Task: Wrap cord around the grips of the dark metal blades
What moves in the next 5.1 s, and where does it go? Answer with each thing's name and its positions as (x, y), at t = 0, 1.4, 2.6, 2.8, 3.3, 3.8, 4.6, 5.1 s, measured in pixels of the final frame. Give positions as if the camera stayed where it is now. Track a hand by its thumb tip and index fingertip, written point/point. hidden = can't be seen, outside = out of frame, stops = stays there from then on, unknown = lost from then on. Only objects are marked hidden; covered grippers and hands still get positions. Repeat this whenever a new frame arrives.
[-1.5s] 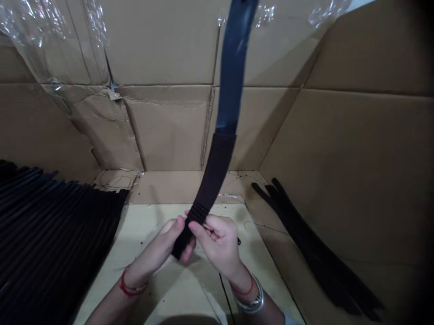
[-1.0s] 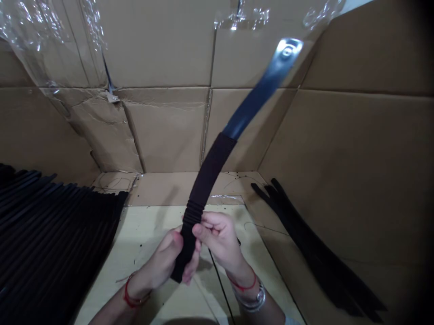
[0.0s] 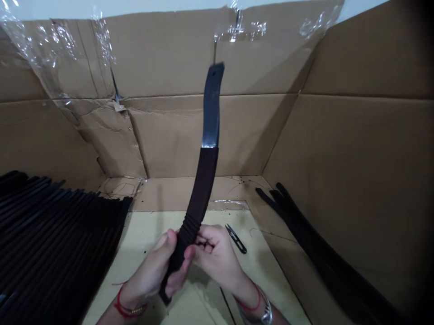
dark metal blade with cord-wrapped grip: (203, 188) (215, 196) (194, 189) (195, 181) (217, 201) (216, 204) (205, 200) (205, 204)
thin dark cord: (225, 300) (230, 297) (226, 289) (221, 287) (204, 246) (207, 249) (217, 290) (206, 291)
left hand: (176, 225)/(190, 257) (179, 235)/(187, 262) (183, 228)/(192, 256) (180, 227)/(189, 258) (176, 242)/(192, 252) (176, 241)/(190, 270) (169, 230)/(192, 264) (186, 251)/(192, 236)
right hand: (180, 246)/(183, 248) (188, 237)/(187, 243) (186, 228)/(186, 233) (185, 230)/(189, 234) (188, 247)/(190, 264) (185, 251)/(184, 265) (186, 236)/(186, 253) (186, 234)/(181, 238)

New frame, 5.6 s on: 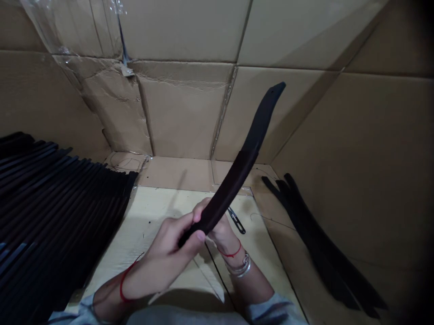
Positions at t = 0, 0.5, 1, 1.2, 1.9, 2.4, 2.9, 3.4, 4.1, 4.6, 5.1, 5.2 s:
dark metal blade with cord-wrapped grip: (227, 190) (227, 192) (226, 181) (224, 176) (234, 180) (208, 176) (208, 176) (187, 168) (193, 160) (187, 157) (196, 164) (195, 162)
thin dark cord: (214, 266) (225, 271) (233, 269) (233, 265) (228, 266) (236, 282) (237, 279) (219, 252) (215, 246) (197, 197) (211, 238) (208, 243)
left hand: (200, 233)/(205, 226) (189, 228)/(194, 268) (186, 211)/(200, 236) (186, 208)/(199, 231) (196, 211)/(194, 247) (192, 202)/(203, 219) (192, 204)/(207, 198) (183, 187)/(192, 194) (190, 183)/(196, 189) (187, 179)/(192, 184) (194, 184)/(199, 192) (193, 185)/(198, 192)
right hand: (199, 218)/(196, 223) (201, 232)/(190, 241) (213, 215)/(203, 226) (212, 213)/(199, 216) (213, 228)/(191, 206) (195, 207)/(189, 211) (201, 210)/(191, 210) (207, 211)/(207, 217) (208, 195)/(207, 197) (198, 208)/(192, 207) (226, 214)/(226, 210) (231, 217)/(232, 218)

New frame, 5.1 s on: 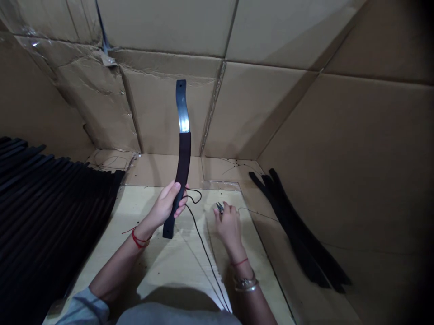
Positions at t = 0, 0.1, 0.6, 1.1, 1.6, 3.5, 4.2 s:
dark metal blade with cord-wrapped grip: (184, 161) (183, 159) (185, 157) (189, 161) (191, 163) (182, 170) (163, 152)
thin dark cord: (199, 235) (197, 240) (200, 247) (198, 206) (204, 211) (201, 249) (171, 211)
small black thread snips: (221, 209) (221, 211) (201, 216) (191, 211) (192, 210) (222, 231) (222, 231)
left hand: (182, 182)/(187, 189) (181, 183)/(187, 189) (181, 190)/(187, 195) (182, 195)/(190, 198) (185, 197)/(193, 195) (185, 184)/(186, 190) (161, 174)/(162, 178)
right hand: (215, 209)/(215, 205) (220, 212)/(220, 212) (205, 212)/(192, 217) (191, 209)/(184, 225) (191, 212)/(182, 228) unknown

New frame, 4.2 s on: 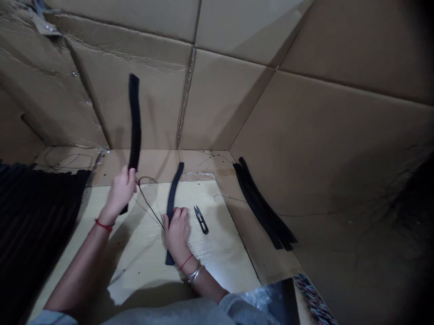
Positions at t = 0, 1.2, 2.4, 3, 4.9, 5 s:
dark metal blade with cord-wrapped grip: (135, 144) (131, 148) (136, 149) (134, 151) (151, 155) (151, 157)
bare dark metal blade: (170, 209) (166, 193) stops
thin dark cord: (149, 206) hidden (127, 191) stops
small black thread snips: (201, 220) (152, 206) (159, 204) (156, 207) (162, 213) (162, 213)
left hand: (134, 169)/(136, 173) (132, 185)/(146, 189) (139, 192)/(150, 198) (134, 192)/(141, 200) (133, 203)/(150, 192) (135, 204)/(149, 193)
right hand: (168, 215)/(172, 211) (148, 202)/(148, 202) (151, 200)/(165, 203) (147, 206)/(161, 209) (152, 206)/(167, 210) (151, 207)/(166, 210)

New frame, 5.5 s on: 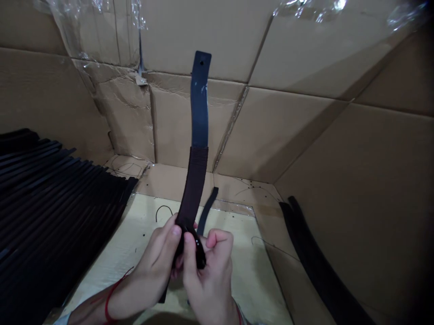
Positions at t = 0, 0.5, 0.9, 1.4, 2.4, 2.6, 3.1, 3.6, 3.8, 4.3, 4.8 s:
dark metal blade with cord-wrapped grip: (194, 185) (192, 181) (180, 178) (173, 226) outside outside outside outside outside outside hidden
bare dark metal blade: (201, 226) (201, 226) (201, 226) (201, 226) (195, 248) (195, 245) (194, 244) (192, 246) (192, 250) (197, 239) (197, 239)
thin dark cord: (163, 207) (163, 207) (163, 207) (163, 207) (163, 207) (163, 207) (163, 207) (163, 207) (163, 207) (163, 207) (185, 251)
small black thread snips: (197, 247) (202, 240) (189, 245) (190, 249) (220, 225) (222, 221) (220, 218) (220, 218) (223, 220) (225, 227) (241, 252)
left hand: (178, 222)/(189, 224) (181, 225)/(191, 224) (165, 202)/(183, 212) (159, 267)/(164, 299) outside outside outside outside outside (71, 207)/(72, 200) (160, 213)/(156, 209)
right hand: (185, 239)/(198, 245) (192, 233)/(207, 243) (182, 241)/(194, 241) (168, 250)/(171, 253) (199, 226)/(196, 222) (201, 224)/(199, 221) (200, 221)/(199, 219) (200, 220)/(199, 218) (202, 221)/(201, 220) (224, 231)/(222, 227) (245, 260)/(240, 250)

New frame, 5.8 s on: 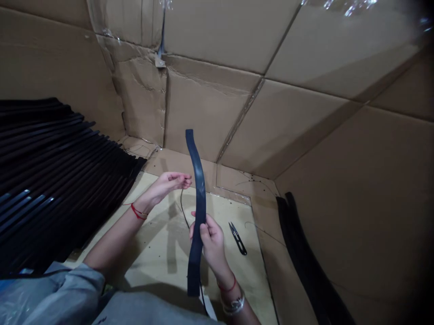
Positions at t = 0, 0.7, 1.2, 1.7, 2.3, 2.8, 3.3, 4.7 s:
bare dark metal blade: (201, 206) (191, 194) (140, 154) (201, 197) (186, 183) (189, 198) (199, 195) (197, 214)
thin dark cord: (184, 215) (192, 265) (227, 243) (210, 235) (238, 237) (234, 250) (223, 244) (219, 240)
left hand: (187, 180)/(191, 178) (195, 180)/(198, 182) (163, 166)/(162, 163) (199, 181)/(207, 171) (190, 167)/(198, 174) (194, 175)/(209, 185) (204, 181)/(209, 193) (213, 200)/(216, 209)
right hand: (200, 220)/(191, 215) (193, 188)/(188, 180) (235, 188)/(234, 193) (211, 181)/(208, 186) (230, 190)/(225, 195) (233, 195)/(226, 198) (235, 188)/(232, 194) (220, 188)/(216, 192)

